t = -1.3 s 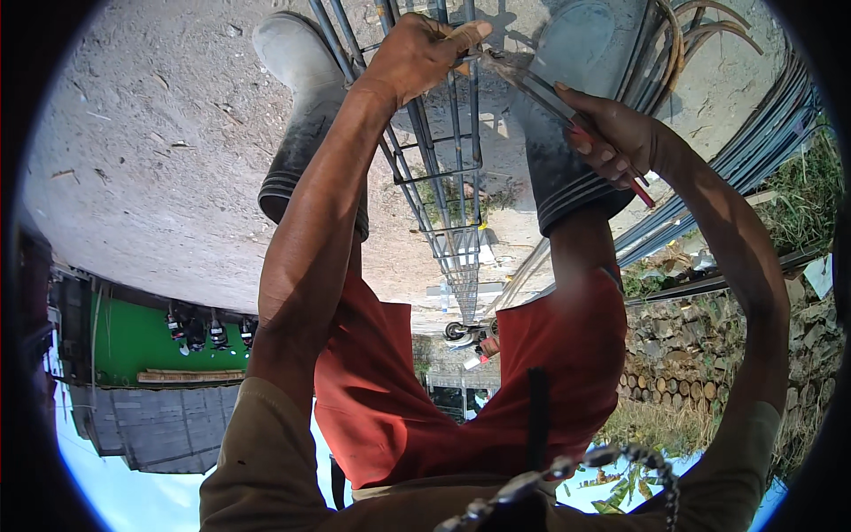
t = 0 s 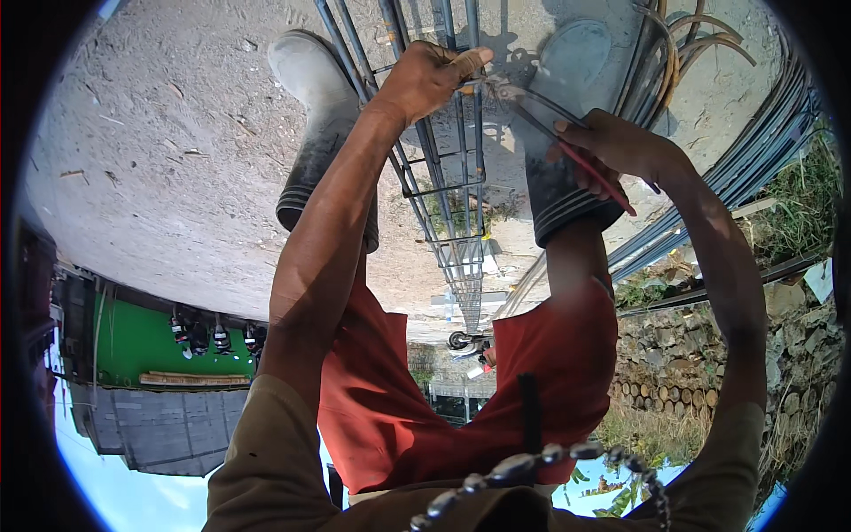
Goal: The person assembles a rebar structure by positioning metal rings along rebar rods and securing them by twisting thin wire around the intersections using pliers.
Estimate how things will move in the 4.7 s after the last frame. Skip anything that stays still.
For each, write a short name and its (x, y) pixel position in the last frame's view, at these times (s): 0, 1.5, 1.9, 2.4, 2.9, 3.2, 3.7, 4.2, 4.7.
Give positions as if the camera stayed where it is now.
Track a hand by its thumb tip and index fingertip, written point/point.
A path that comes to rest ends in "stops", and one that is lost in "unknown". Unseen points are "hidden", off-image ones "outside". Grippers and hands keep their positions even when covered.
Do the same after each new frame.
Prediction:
red-handled pliers: (552, 122) (583, 103) (581, 131) (580, 127) (576, 129) (572, 125) (556, 107) (563, 107) (570, 109)
left hand: (494, 61)/(468, 84) (487, 59)/(477, 82) (543, 131)/(539, 150) (573, 85)/(571, 110) (583, 88)/(570, 116) (571, 79)/(560, 105) (553, 59)/(554, 74) (514, 67)/(555, 69) (554, 62)/(553, 87)
right hand: (563, 137)/(567, 151) (592, 118)/(604, 142) (585, 146)/(595, 170) (585, 138)/(610, 165) (602, 162)/(593, 174) (605, 151)/(591, 159) (598, 99)/(588, 105) (595, 79)/(625, 160) (587, 124)/(625, 156)

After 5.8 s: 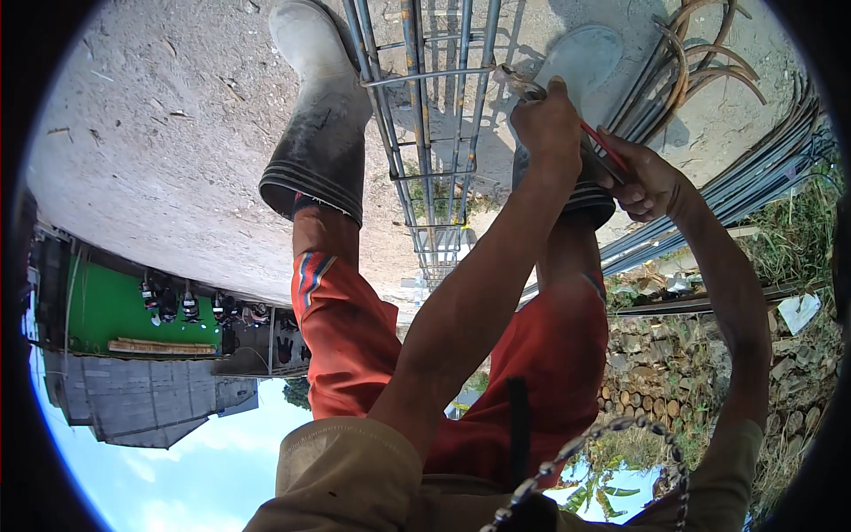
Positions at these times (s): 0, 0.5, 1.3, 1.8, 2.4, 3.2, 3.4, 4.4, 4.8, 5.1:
red-handled pliers: (574, 122) (565, 113) (616, 109) (630, 49) (591, 111) outside hidden hidden hidden hidden
left hand: (562, 84)/(559, 97) (549, 86)/(537, 111) (488, 84)/(469, 63) (488, 89)/(469, 77) (486, 10)/outside unknown
right hand: (606, 127)/(611, 184) (600, 128)/(614, 165) (628, 205)/(605, 155) (603, 113)/(612, 66) (543, 175)/(553, 139) (665, 21)/(640, 7) unknown

